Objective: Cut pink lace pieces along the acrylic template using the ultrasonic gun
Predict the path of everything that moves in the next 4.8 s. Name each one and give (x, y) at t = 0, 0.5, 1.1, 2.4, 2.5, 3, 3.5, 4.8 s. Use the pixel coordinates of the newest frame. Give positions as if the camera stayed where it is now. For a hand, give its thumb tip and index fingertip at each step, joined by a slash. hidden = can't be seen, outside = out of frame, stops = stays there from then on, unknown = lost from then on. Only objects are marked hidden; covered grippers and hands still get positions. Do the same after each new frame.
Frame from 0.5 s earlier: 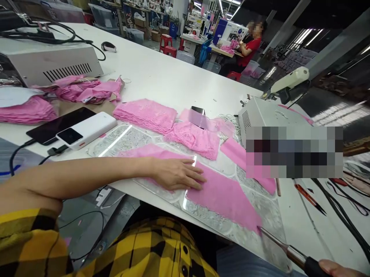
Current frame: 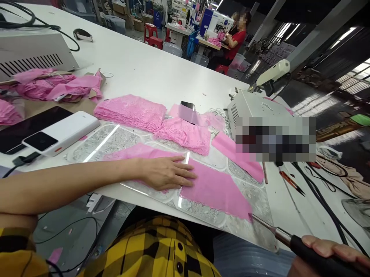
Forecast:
black-handled ultrasonic gun: hidden (283, 237) (256, 218) (242, 218) (244, 218) (245, 214) (240, 213) (257, 220)
left hand: (181, 188)/(196, 189) (181, 190)/(196, 191) (181, 189)/(195, 191) (147, 180)/(160, 175) (151, 178)/(162, 175) (178, 173)/(180, 178) (177, 173)/(178, 178) (160, 188)/(176, 186)

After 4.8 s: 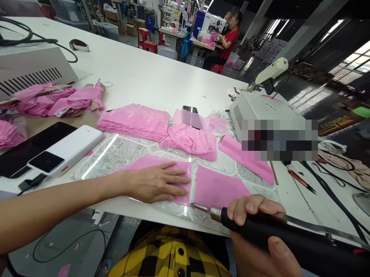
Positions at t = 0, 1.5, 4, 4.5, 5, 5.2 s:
black-handled ultrasonic gun: (292, 239) (278, 235) hidden hidden (166, 201) (131, 201)
left hand: (174, 200)/(191, 197) (174, 201)/(188, 204) (128, 182)/(139, 180) (130, 179)/(143, 175) stops
right hand: (277, 236)/(265, 212) (265, 233)/(255, 213) unknown

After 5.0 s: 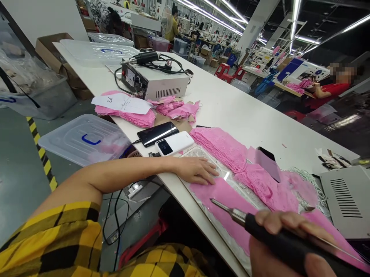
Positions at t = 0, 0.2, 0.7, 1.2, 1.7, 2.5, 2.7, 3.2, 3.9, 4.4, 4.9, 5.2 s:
black-handled ultrasonic gun: (301, 250) (277, 229) (261, 216) (258, 214) (262, 216) (330, 211) (326, 209) (320, 208) outside outside outside outside
left hand: (206, 185)/(213, 188) (206, 187)/(213, 189) (207, 187)/(214, 190) (206, 187)/(213, 189) (206, 187)/(213, 191) (211, 190)/(221, 189) (211, 190)/(220, 189) (213, 191)/(220, 188) (212, 188)/(223, 187) (220, 197)/(234, 196) (227, 207)/(245, 208) (226, 207)/(244, 208)
right hand: (314, 257)/(306, 232) (260, 213)/(259, 201) (246, 202)/(246, 192) (242, 202)/(242, 191) (238, 201)/(240, 195) (290, 186)/(293, 183) (287, 186)/(290, 182) (284, 185)/(287, 180) (324, 194)/(326, 191) (363, 241)/(365, 236) outside outside

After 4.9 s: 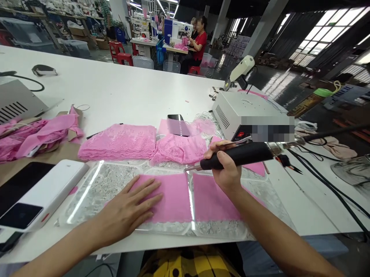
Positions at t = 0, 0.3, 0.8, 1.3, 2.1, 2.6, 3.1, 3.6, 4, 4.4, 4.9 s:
black-handled ultrasonic gun: (243, 155) (252, 149) (255, 157) (250, 158) (249, 160) (261, 168) (253, 169) (262, 172) (257, 177) (254, 178) (234, 167)
left hand: (151, 211)/(165, 195) (151, 211)/(165, 196) (182, 209)/(190, 192) (182, 210)/(191, 193) (183, 209)/(193, 193) (182, 237)/(192, 219) (185, 236)/(192, 219) (188, 244)/(194, 224) (188, 245)/(194, 225) (188, 247)/(193, 225) (134, 222)/(143, 200)
right hand: (217, 152)/(219, 147) (227, 150)/(226, 145) (228, 155)/(227, 149) (222, 156)/(222, 150) (217, 159)/(218, 156) (231, 168)/(229, 163) (226, 171)/(224, 166) (234, 177)/(229, 171) (231, 186)/(225, 177) (229, 187)/(223, 180) (207, 163)/(208, 158)

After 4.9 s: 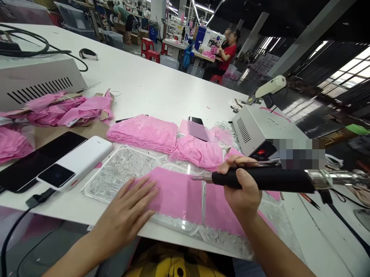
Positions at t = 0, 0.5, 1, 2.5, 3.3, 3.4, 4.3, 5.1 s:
black-handled ultrasonic gun: (269, 179) (247, 174) (238, 171) (189, 159) (177, 162) (176, 163) (149, 172) (146, 176)
left hand: (149, 207)/(162, 189) (148, 208)/(157, 191) (143, 209)/(152, 193) (125, 216)/(132, 200) (120, 223)/(126, 205) (119, 224)/(126, 206) (113, 230)/(121, 212) (114, 230)/(122, 213)
right hand: (238, 170)/(238, 165) (220, 166)/(222, 162) (212, 163)/(213, 160) (170, 157)/(172, 152) (160, 162)/(161, 160) (160, 162)/(161, 160) (134, 172)/(136, 167) (128, 179)/(133, 175)

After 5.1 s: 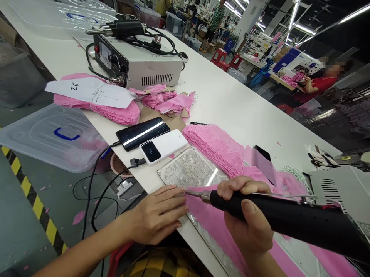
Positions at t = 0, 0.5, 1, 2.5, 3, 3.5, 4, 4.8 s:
black-handled ultrasonic gun: (280, 214) outside outside outside hidden hidden hidden hidden
left hand: (177, 219)/(191, 210) (188, 216)/(210, 220) outside/(293, 276) outside/(283, 271) outside outside outside outside
right hand: (243, 198)/(244, 195) outside outside outside outside outside outside unknown

